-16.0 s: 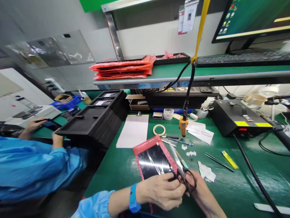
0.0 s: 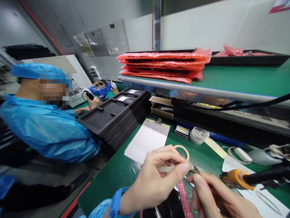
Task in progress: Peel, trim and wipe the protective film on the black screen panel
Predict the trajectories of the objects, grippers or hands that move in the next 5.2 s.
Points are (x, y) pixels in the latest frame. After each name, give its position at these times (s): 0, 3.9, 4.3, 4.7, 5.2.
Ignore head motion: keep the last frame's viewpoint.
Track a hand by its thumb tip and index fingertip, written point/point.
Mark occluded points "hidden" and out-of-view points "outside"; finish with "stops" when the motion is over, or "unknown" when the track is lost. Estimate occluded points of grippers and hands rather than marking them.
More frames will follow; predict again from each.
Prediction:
small white plastic piece: (191, 167) (201, 170) (200, 171) (197, 171) (196, 167)
metal nail clipper: hidden hidden (204, 199) (204, 200) (218, 197)
left hand: (192, 164)/(191, 175) (200, 175)/(204, 179) (200, 177)/(203, 180) (200, 177)/(203, 182) (196, 169)/(198, 179)

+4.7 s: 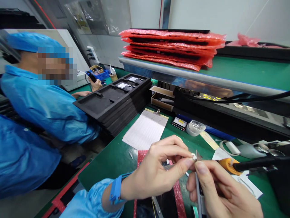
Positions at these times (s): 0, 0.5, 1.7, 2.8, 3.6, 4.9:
small white plastic piece: (194, 157) (194, 153) (18, 215) outside outside outside
metal nail clipper: (198, 180) (212, 179) (109, 137) outside outside outside
left hand: (197, 161)/(198, 166) (194, 155)/(194, 163) outside/(57, 205) outside outside outside
right hand: (195, 156)/(188, 181) (213, 157)/(200, 170) (93, 139)/(109, 144) outside outside outside

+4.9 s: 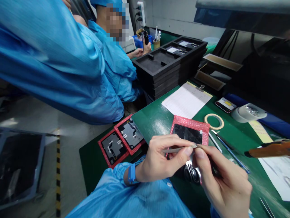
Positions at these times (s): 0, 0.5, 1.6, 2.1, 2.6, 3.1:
small white plastic piece: (194, 146) (195, 147) (200, 162) (202, 161) (197, 163) (193, 165)
metal nail clipper: (190, 148) (191, 149) hidden (198, 166) (192, 173) (188, 181)
left hand: (194, 149)/(198, 148) (196, 151)/(200, 150) (199, 168)/(205, 165) (199, 170)/(209, 159) (192, 173)/(201, 165) (188, 198)/(180, 171)

